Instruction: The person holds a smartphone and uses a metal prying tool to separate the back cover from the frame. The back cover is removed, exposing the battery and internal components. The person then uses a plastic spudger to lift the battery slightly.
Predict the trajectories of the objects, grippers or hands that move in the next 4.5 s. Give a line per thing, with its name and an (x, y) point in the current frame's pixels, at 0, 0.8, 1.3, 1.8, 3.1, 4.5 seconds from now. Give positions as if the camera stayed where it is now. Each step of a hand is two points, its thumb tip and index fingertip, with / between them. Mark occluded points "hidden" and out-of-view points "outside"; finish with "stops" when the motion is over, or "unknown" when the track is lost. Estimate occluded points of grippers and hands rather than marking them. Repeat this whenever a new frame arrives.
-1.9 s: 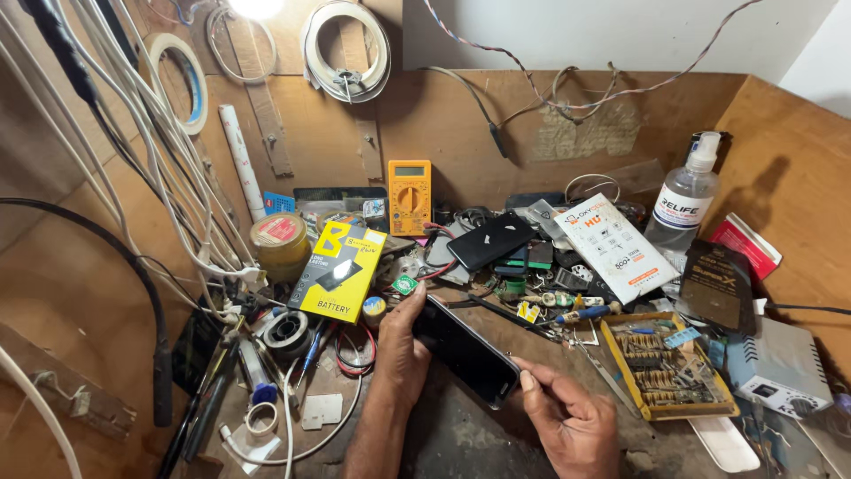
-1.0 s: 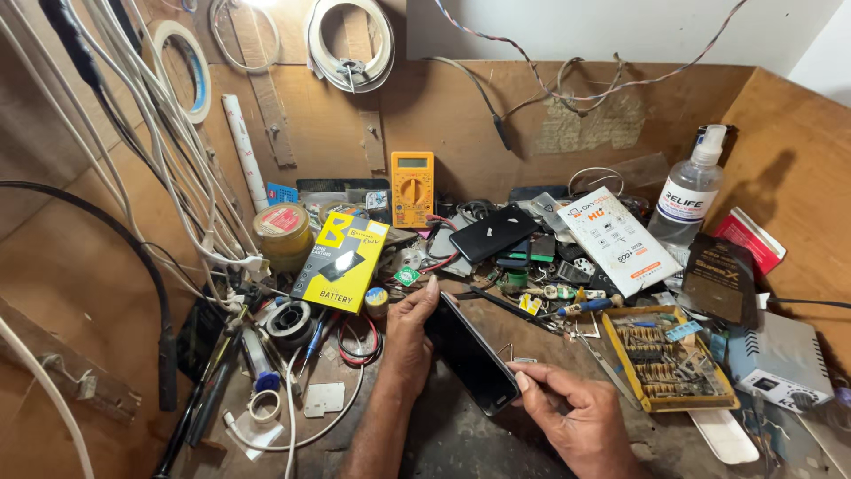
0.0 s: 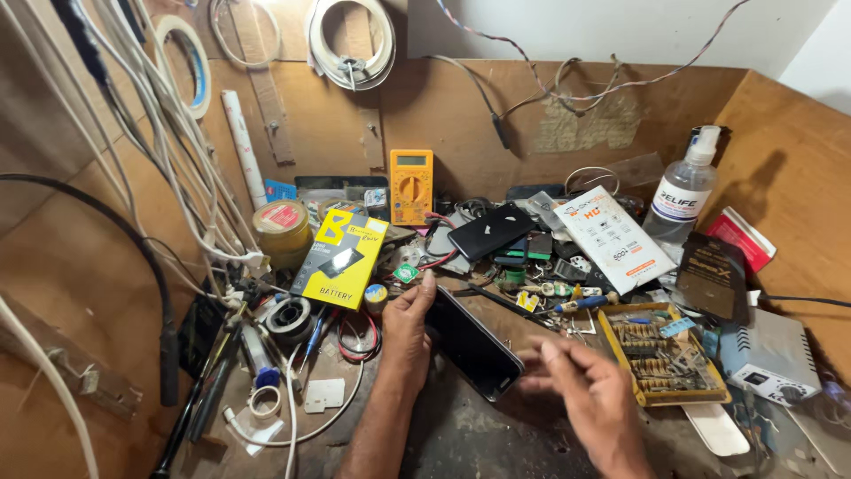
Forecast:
black smartphone: (472, 345) (467, 349) (476, 344) (486, 344) (473, 314) (458, 306)
silver phone back cover: hidden hidden hidden hidden (480, 311) (462, 304)
left hand: (427, 280)/(443, 292) (425, 280)/(439, 294) (437, 275)/(450, 289) (467, 294)/(469, 292) (486, 325)/(441, 269) (449, 301)/(451, 276)
right hand: (550, 349)/(534, 339) (522, 378)/(513, 354) (531, 363)/(546, 318) (546, 342)/(561, 306) (516, 351)/(521, 319) (507, 345)/(503, 324)

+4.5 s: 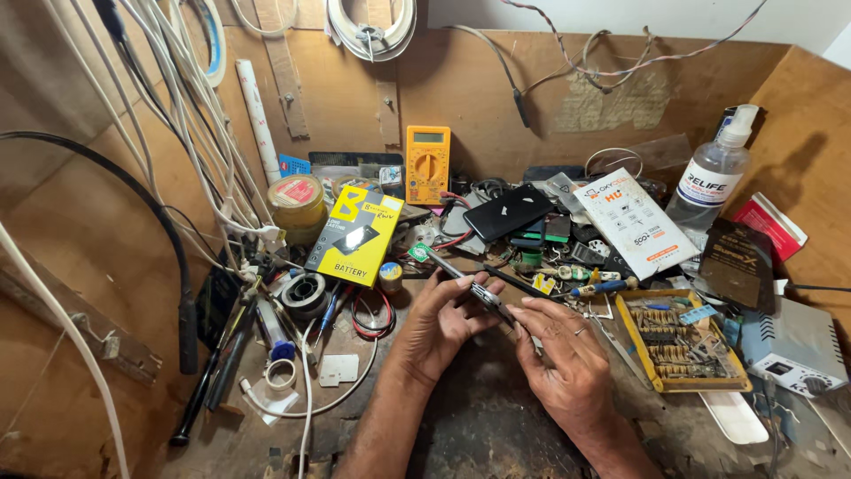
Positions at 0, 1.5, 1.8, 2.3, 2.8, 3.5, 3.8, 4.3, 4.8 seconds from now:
black smartphone: (472, 289) (476, 291) (467, 286) (471, 289) (473, 289) (476, 289) (501, 300) (501, 296) (509, 310)
silver phone back cover: (476, 286) (482, 289) (471, 283) (475, 287) (478, 287) (480, 287) (506, 299) (508, 296) hidden
left hand: (463, 283)/(465, 258) (470, 288)/(468, 259) (450, 277)/(467, 270) (452, 278)/(466, 272) (457, 279)/(468, 272) (473, 291)/(461, 254) (514, 315)/(459, 245) (521, 318)/(470, 246) (522, 317)/(475, 247)
right hand: (521, 328)/(518, 307) (519, 331)/(526, 296) (533, 328)/(538, 300) (517, 332)/(522, 304) (519, 332)/(528, 297) (533, 344)/(540, 301) (530, 303)/(525, 282) (500, 276)/(495, 253) (486, 259)/(481, 242)

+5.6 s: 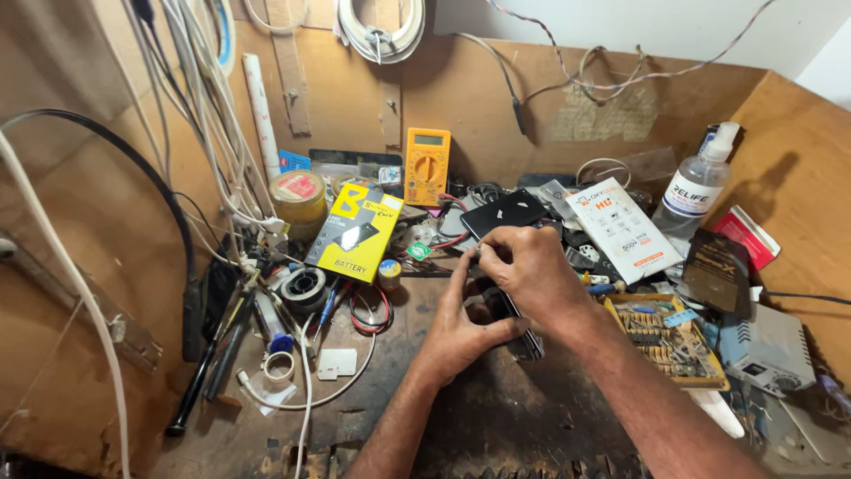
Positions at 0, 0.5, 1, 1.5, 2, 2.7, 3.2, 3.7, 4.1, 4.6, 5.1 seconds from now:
black smartphone: (505, 306) (510, 308) (503, 283) (520, 287) (513, 291) (477, 290) (475, 295) (460, 307) (455, 310) stops
silver phone back cover: hidden (519, 307) (524, 297) (530, 286) (536, 274) (484, 287) (484, 288) (490, 291) (498, 292) (505, 295) (523, 300)
left hand: (523, 325)/(471, 249) (533, 334)/(482, 242) (514, 328)/(484, 219) (517, 338)/(506, 225) (514, 343)/(499, 227) (485, 309)/(443, 252) (484, 319)/(454, 253) (471, 305)/(471, 262) (460, 297)/(462, 276) (457, 304)/(459, 281) (454, 294)/(457, 276)
right hand: (483, 246)/(483, 244) (498, 247)/(499, 246) (531, 267)/(523, 248) (550, 282)/(538, 259) (551, 279)/(535, 262) (519, 310)/(492, 305) (506, 324)/(492, 306) (517, 311)/(496, 304) (518, 311)/(503, 305) (519, 320)/(514, 309) (540, 326)/(531, 312)

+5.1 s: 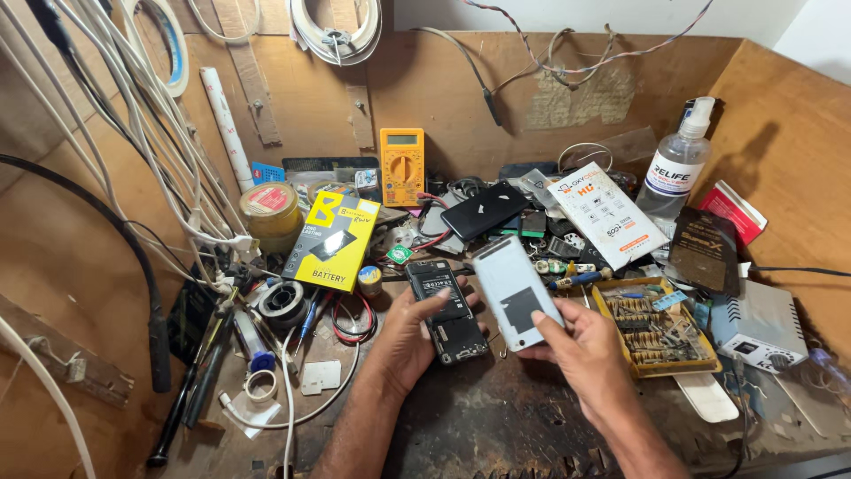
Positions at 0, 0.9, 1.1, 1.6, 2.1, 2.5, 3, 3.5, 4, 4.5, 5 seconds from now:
silver phone back cover: (516, 293) (578, 301) (578, 302) (566, 309) stops
left hand: (445, 292)/(448, 273) (431, 281)/(457, 280) (430, 282)/(455, 280) (432, 282)/(453, 279) (433, 281)/(455, 276) (435, 281)/(458, 279) (436, 280)/(455, 277) (423, 275)/(433, 274) (422, 269)/(437, 273) (450, 271)/(448, 274) (430, 316)/(411, 278)
right hand: (536, 317)/(526, 303) (599, 323)/(583, 317) (596, 324)/(579, 318) (592, 328)/(591, 313) (590, 321)/(597, 306) (591, 327)/(600, 312) (586, 319)/(590, 306) (567, 312)/(568, 300) stops

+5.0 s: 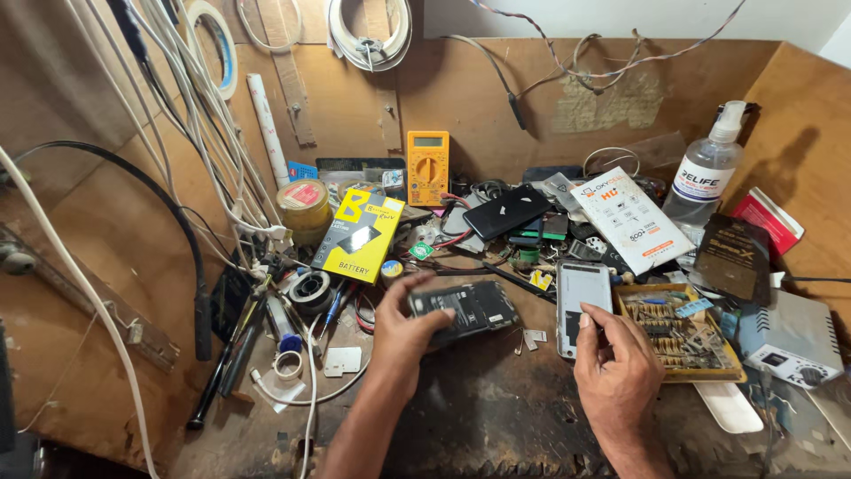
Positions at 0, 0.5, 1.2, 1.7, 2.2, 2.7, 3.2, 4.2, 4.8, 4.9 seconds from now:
left hand: (450, 315)/(432, 278) (464, 351)/(424, 302) (476, 364)/(431, 316) (486, 379)/(434, 315) (494, 365)/(444, 316) (477, 359)/(441, 318) (471, 358)/(439, 321) (458, 330)/(439, 308) (290, 336)/(287, 306) (281, 320)/(283, 307)
right hand: (587, 318)/(587, 306) (588, 318)/(588, 305) (591, 318)/(591, 306) (592, 319)/(594, 307) (593, 322)/(595, 309) (599, 322)/(602, 310) (599, 325)/(603, 312) (616, 319)/(614, 311) (614, 308)/(609, 299) (611, 315)/(610, 303)

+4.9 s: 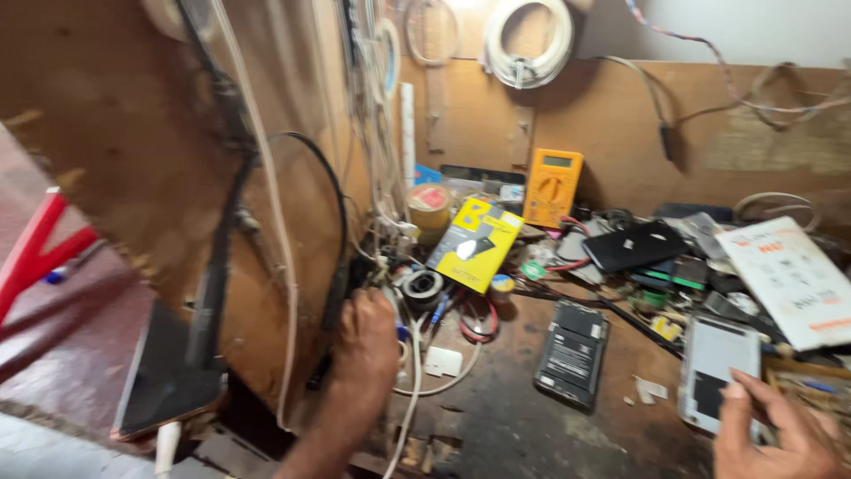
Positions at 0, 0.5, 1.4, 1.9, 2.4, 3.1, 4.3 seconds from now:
thin yellow-handled screwdriver tool: hidden hidden (390, 303) (498, 351) (617, 371) (669, 329) (679, 329)
left hand: (374, 315)/(377, 303) (363, 312)/(365, 309) (385, 327)/(381, 308) (466, 372)/(463, 357) (589, 384)/(588, 376) (601, 384)/(541, 328) (558, 339)/(562, 310)
right hand: (738, 396)/(740, 382) (732, 396)/(730, 389) (726, 398)/(728, 387) (716, 392)/(723, 375) (642, 362)/(628, 352) (661, 327)/(692, 310) (669, 322)/(706, 308)

